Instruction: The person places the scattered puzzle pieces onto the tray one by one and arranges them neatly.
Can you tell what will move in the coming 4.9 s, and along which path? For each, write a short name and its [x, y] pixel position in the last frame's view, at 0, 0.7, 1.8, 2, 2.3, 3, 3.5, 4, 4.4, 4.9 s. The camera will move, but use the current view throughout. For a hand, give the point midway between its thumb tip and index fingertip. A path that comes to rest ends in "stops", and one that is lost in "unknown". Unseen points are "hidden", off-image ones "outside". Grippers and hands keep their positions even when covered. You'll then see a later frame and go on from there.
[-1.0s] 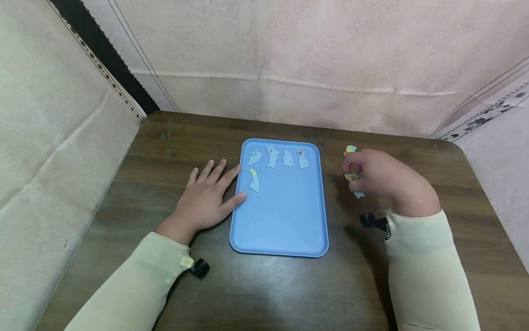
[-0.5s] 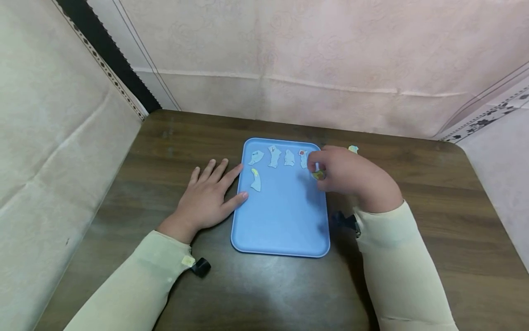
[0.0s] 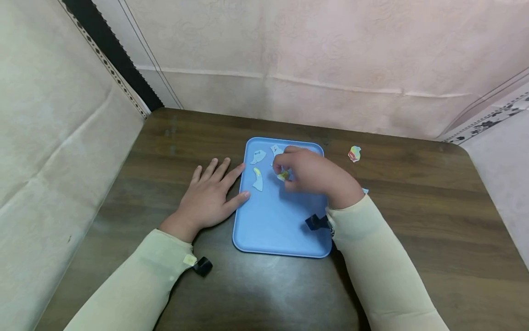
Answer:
small yellow puzzle piece: [283, 176] [272, 178] stops
light blue star-shaped puzzle piece: [365, 191] [365, 191] [365, 191] [365, 191] [365, 191] [363, 192] [363, 192] [362, 192] [356, 186] [346, 181]
right hand: [281, 180] [268, 182] [313, 159] [328, 163] [345, 171] [358, 191] [359, 194] [358, 194] [353, 189] [342, 184]

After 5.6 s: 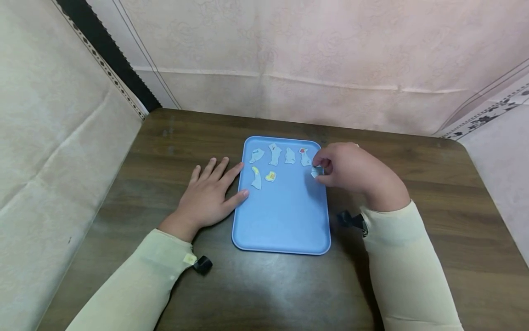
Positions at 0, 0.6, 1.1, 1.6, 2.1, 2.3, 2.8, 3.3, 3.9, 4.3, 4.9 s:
light blue star-shaped puzzle piece: [317, 172] [297, 171] [287, 174] stops
right hand: [315, 175] [295, 173] [284, 177] [282, 178] [282, 177] [289, 170] [320, 151] [340, 148] [349, 149] [349, 151] [349, 159]

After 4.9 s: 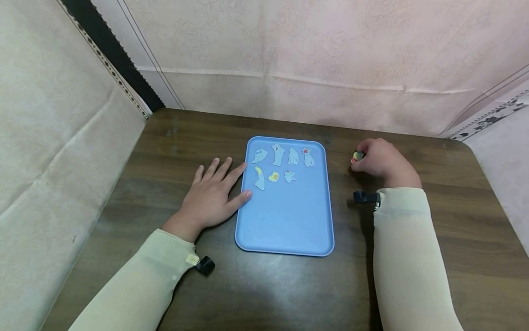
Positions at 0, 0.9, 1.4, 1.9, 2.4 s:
red, yellow and green puzzle piece: [358, 156] [344, 160] [323, 164] [307, 174] hidden
right hand: [353, 159] [341, 161] [321, 166] [304, 176] unknown

